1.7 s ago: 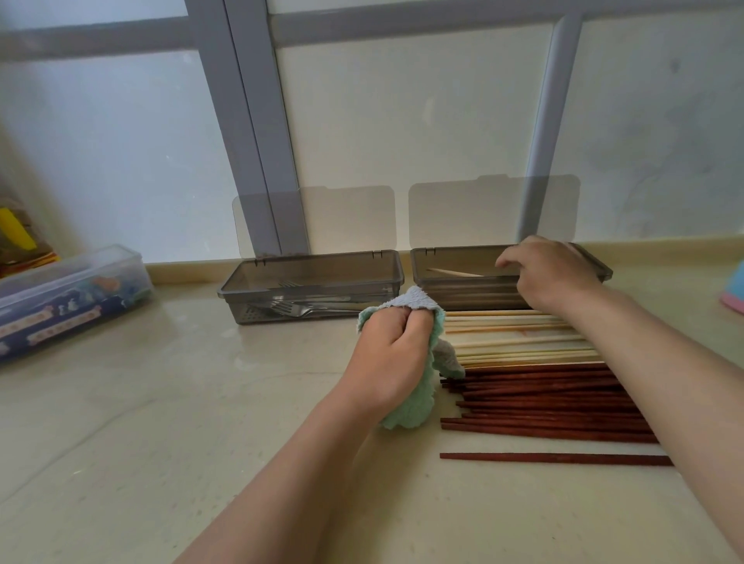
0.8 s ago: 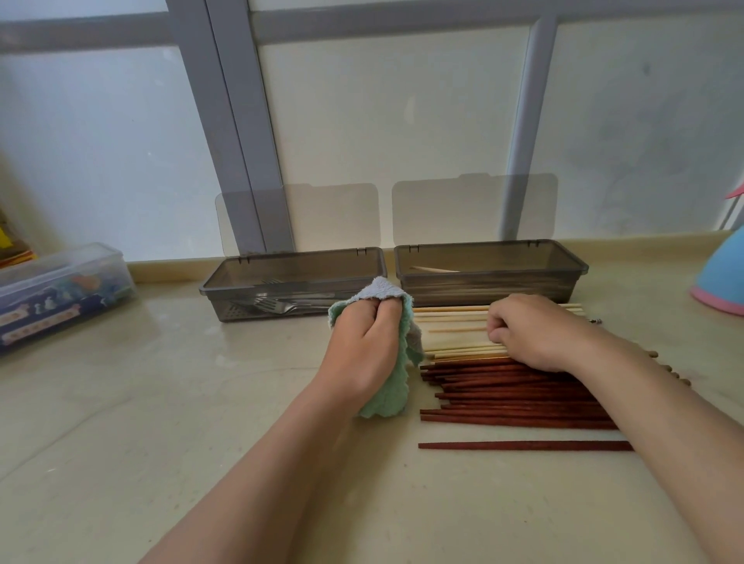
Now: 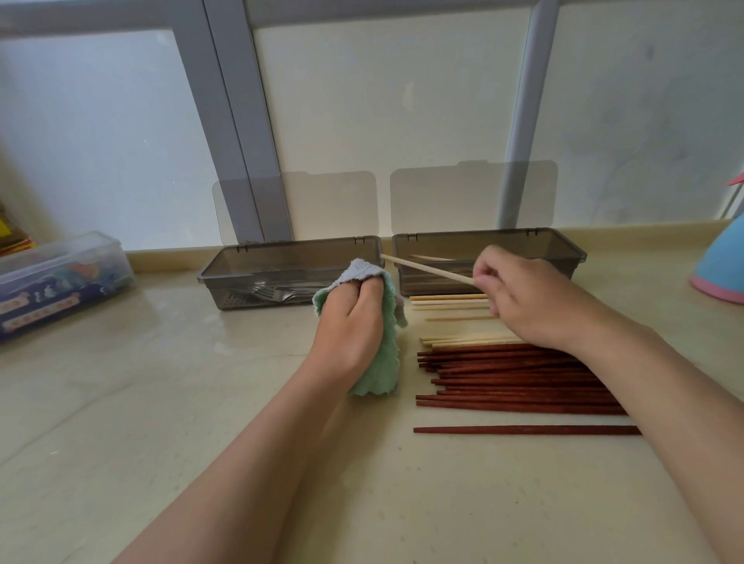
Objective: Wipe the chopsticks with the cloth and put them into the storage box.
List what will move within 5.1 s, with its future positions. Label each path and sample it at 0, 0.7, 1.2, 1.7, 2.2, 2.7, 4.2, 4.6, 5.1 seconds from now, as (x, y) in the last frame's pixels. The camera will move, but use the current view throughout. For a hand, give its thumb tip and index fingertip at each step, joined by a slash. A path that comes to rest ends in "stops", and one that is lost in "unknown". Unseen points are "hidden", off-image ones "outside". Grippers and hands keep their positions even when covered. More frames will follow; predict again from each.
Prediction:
green and grey cloth: (379, 323) (393, 328) (391, 326) (407, 355) (413, 373) (419, 375) (421, 284) (399, 305) (406, 300)
pale bamboo chopstick: (471, 280) (395, 286) (354, 261) (422, 303) (440, 297) (481, 263) (501, 235) stops
bamboo chopstick with blue patterned end: (486, 319) (486, 319) (486, 319) (486, 319) (486, 319) (486, 319) (535, 293) (525, 300) (496, 258)
left hand: (372, 276)/(393, 313) (377, 266)/(395, 308) (376, 267)/(396, 308) (430, 304)/(416, 344) (439, 322)/(420, 355) (447, 329)/(423, 367) (402, 251)/(419, 267) (375, 275)/(387, 287) (384, 264)/(404, 289)
right hand: (477, 277)/(478, 291) (409, 300)/(419, 316) (404, 309)/(410, 335) (428, 279)/(417, 294) (440, 277)/(432, 290) (477, 270)/(466, 270) (510, 307)/(495, 312) (498, 316)/(495, 319) (467, 281)/(462, 288)

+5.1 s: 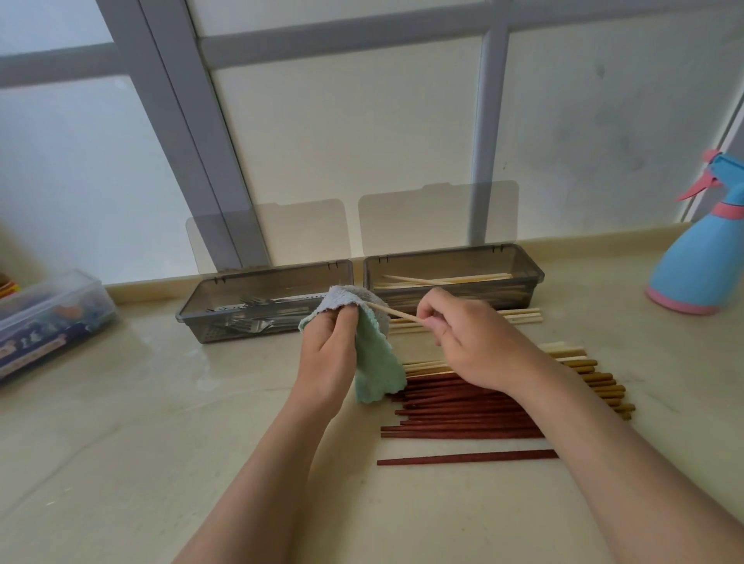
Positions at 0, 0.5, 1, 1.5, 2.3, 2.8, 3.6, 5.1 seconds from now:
green and grey cloth: (367, 340) (382, 346) (383, 349) (382, 351) (400, 370) (364, 347) (358, 347) (369, 351)
bamboo chopstick with blue patterned end: (430, 323) (393, 322) (358, 303) (365, 290) (478, 297) (455, 271) (443, 281) hidden
pale bamboo chopstick: (511, 321) (511, 321) (511, 321) (511, 321) (511, 321) (511, 321) (452, 331) (364, 329)
left hand: (347, 305)/(364, 332) (364, 302)/(389, 336) (361, 305)/(388, 337) (379, 310)/(386, 350) (406, 339)/(400, 374) (341, 310)/(356, 324) (342, 310)/(355, 329) (347, 305)/(370, 333)
right hand: (424, 317)/(420, 325) (397, 324)/(396, 332) (401, 332)/(401, 354) (412, 317)/(415, 346) (478, 278)/(460, 286) (452, 267)/(436, 269) (460, 328)/(452, 330) (377, 332)/(381, 339)

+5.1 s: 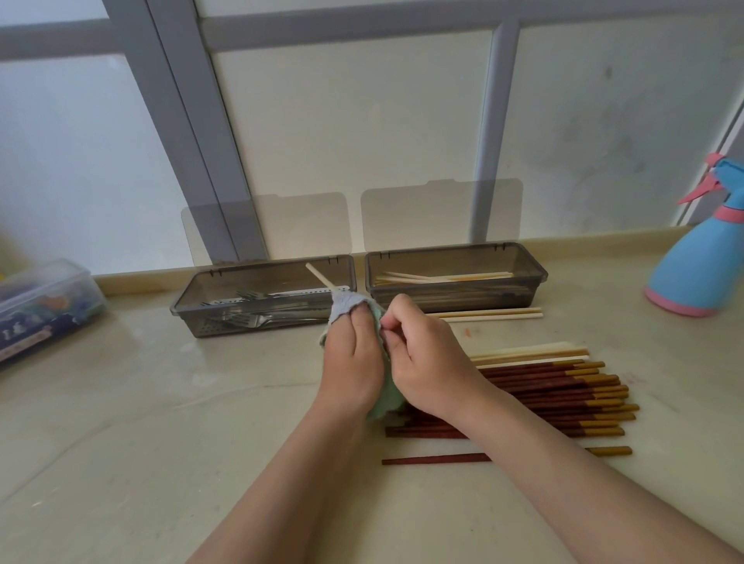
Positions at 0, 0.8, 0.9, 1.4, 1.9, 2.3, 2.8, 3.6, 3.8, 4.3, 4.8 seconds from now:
green and grey cloth: (374, 349) (359, 341) (365, 345) (392, 386) (394, 377) (387, 359) (373, 351) (372, 352) (371, 350) (357, 340) (371, 342)
pale bamboo chopstick: (381, 326) (328, 298) (332, 299) (412, 316) (487, 286) (456, 269) (445, 280) hidden hidden hidden hidden
pale bamboo chopstick: (471, 319) (471, 319) (471, 319) (471, 319) (471, 319) (471, 319) (471, 319) (461, 326) (462, 327) (413, 339) (368, 321)
left hand: (352, 301)/(376, 331) (330, 293)/(373, 310) (343, 297)/(377, 323) (414, 338)/(404, 369) (403, 331)/(391, 366) (379, 313)/(378, 354) (361, 308)/(391, 340) (357, 307)/(373, 339) (353, 307)/(379, 336) (325, 293)/(359, 311) (349, 296)/(376, 330)
right hand: (383, 329)/(387, 336) (389, 338)/(384, 345) (387, 339)/(386, 349) (413, 307)/(405, 320) (488, 277)/(474, 284) (471, 266)/(453, 271) (466, 315)/(456, 320) (467, 321)/(458, 321) (468, 324)/(458, 322) (415, 326)/(404, 337) (383, 324)/(381, 335)

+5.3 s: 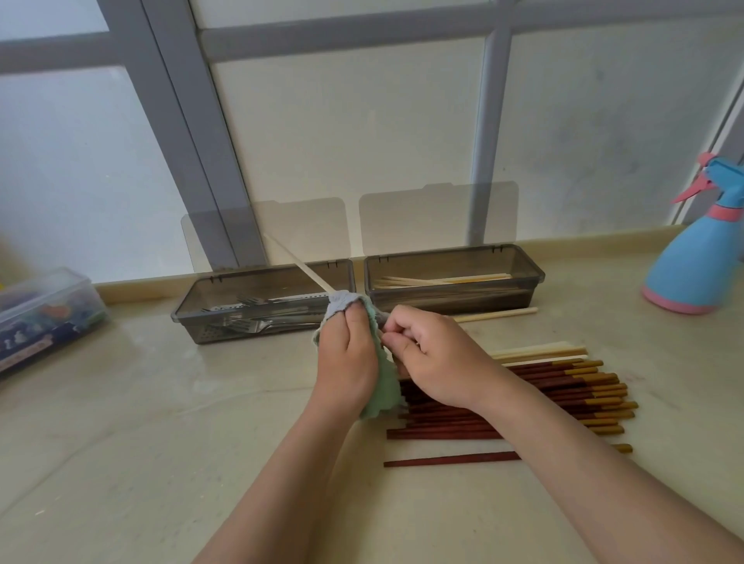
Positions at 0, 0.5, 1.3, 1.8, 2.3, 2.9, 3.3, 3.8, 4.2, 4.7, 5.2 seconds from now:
green and grey cloth: (375, 349) (408, 381) (398, 370) (384, 357) (378, 354) (373, 352) (364, 345) (351, 338) (371, 345) (338, 339) (351, 341)
pale bamboo chopstick: (343, 299) (416, 328) (466, 301) (444, 270) (439, 279) (439, 279) hidden hidden hidden hidden hidden
tan bamboo chopstick: (467, 317) (467, 317) (467, 317) (467, 317) (467, 317) (458, 330) (403, 317) (402, 334) (379, 339) (343, 327) (327, 308)
left hand: (352, 303)/(370, 336) (427, 334)/(413, 372) (406, 328)/(396, 361) (377, 309)/(368, 345) (372, 307)/(378, 338) (366, 309)/(389, 344) (345, 302)/(363, 328) (317, 294)/(337, 313) (343, 300)/(364, 330) (300, 294)/(332, 303) (315, 291)/(354, 306)
right hand: (384, 332)/(393, 352) (417, 293)/(408, 311) (463, 284)/(445, 286) (453, 270)/(429, 270) (467, 273)/(451, 274) (468, 327)/(459, 326) (419, 317)/(413, 329) (411, 331)/(403, 344) (390, 338)/(390, 352) (393, 348)/(388, 374) (391, 346)/(386, 369)

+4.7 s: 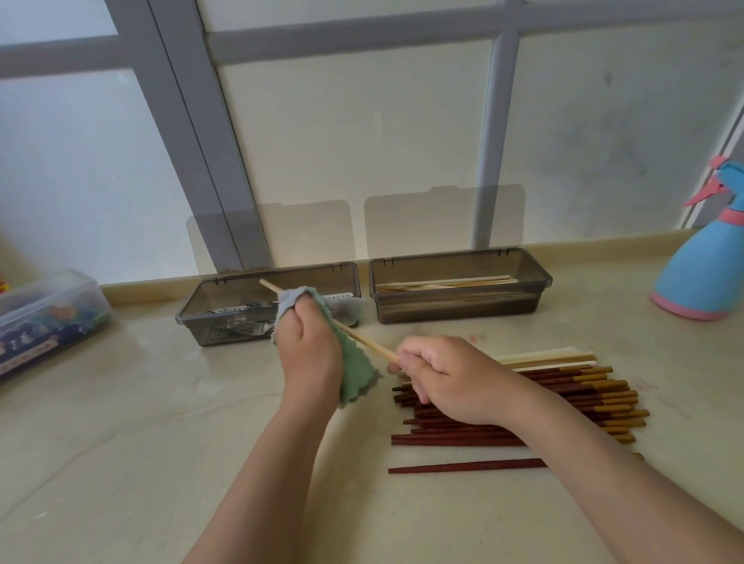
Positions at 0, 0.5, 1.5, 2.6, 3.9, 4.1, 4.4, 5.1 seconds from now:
green and grey cloth: (343, 342) (355, 344) (419, 410) (369, 350) (368, 348) (383, 353) (341, 341) (373, 350)
tan bamboo chopstick: (349, 331) (334, 312) (463, 325) (445, 282) stops
yellowish bamboo chopstick: hidden hidden hidden (466, 363) (430, 343) (394, 336) (353, 325) (338, 297)
left hand: (304, 297)/(337, 306) (320, 293)/(359, 309) (446, 371)/(422, 397) (364, 303)/(374, 329) (347, 301)/(372, 325) (360, 306)/(380, 339) (304, 293)/(341, 302) (361, 303)/(387, 333)
right hand: (398, 352)/(393, 379) (396, 350)/(391, 374) (480, 287)/(464, 298) (480, 271)/(462, 274) (415, 335)/(401, 343) (395, 339)/(390, 347) (415, 344)/(409, 366) (402, 355)/(404, 382)

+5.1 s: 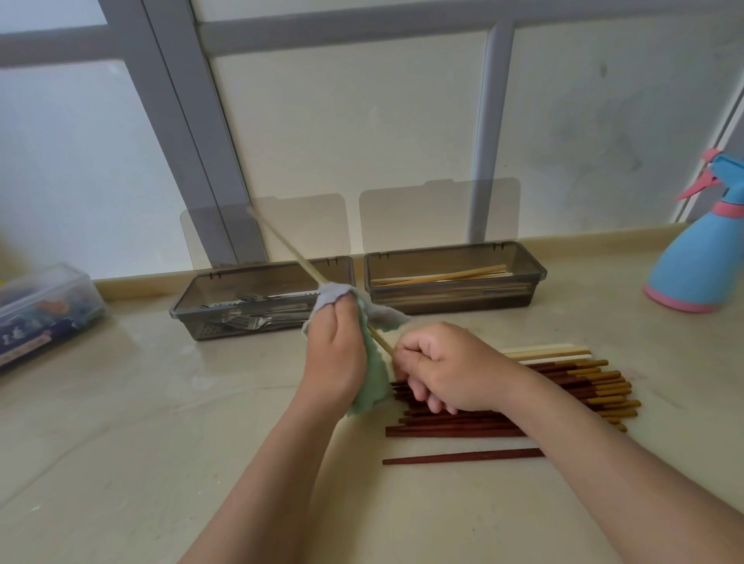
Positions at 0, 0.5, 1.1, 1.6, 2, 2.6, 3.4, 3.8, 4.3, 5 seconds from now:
green and grey cloth: (366, 343) (401, 391) (370, 351) (362, 347) (368, 352) (369, 352) (369, 342) (382, 348) (380, 348) (386, 355)
yellowish bamboo chopstick: (331, 291) (421, 318) (459, 267) (441, 276) (441, 276) hidden hidden hidden hidden hidden
pale bamboo chopstick: hidden hidden (460, 359) (460, 359) (460, 359) (470, 333) (415, 328) (396, 326) (342, 299) (363, 286)
left hand: (354, 297)/(381, 326) (422, 345)/(410, 377) (356, 303)/(360, 340) (346, 301)/(351, 332) (353, 304)/(366, 339) (356, 306)/(367, 343) (351, 294)/(372, 326) (359, 297)/(380, 332) (349, 296)/(378, 323) (381, 307)/(390, 341)
right hand: (396, 348)/(398, 375) (418, 305)/(415, 325) (476, 269)/(459, 279) (476, 266)/(454, 259) (450, 343)/(442, 348) (450, 324)/(447, 332) (407, 323)/(397, 328) (389, 326)/(388, 330) (397, 330)/(396, 348) (407, 315)/(408, 333)

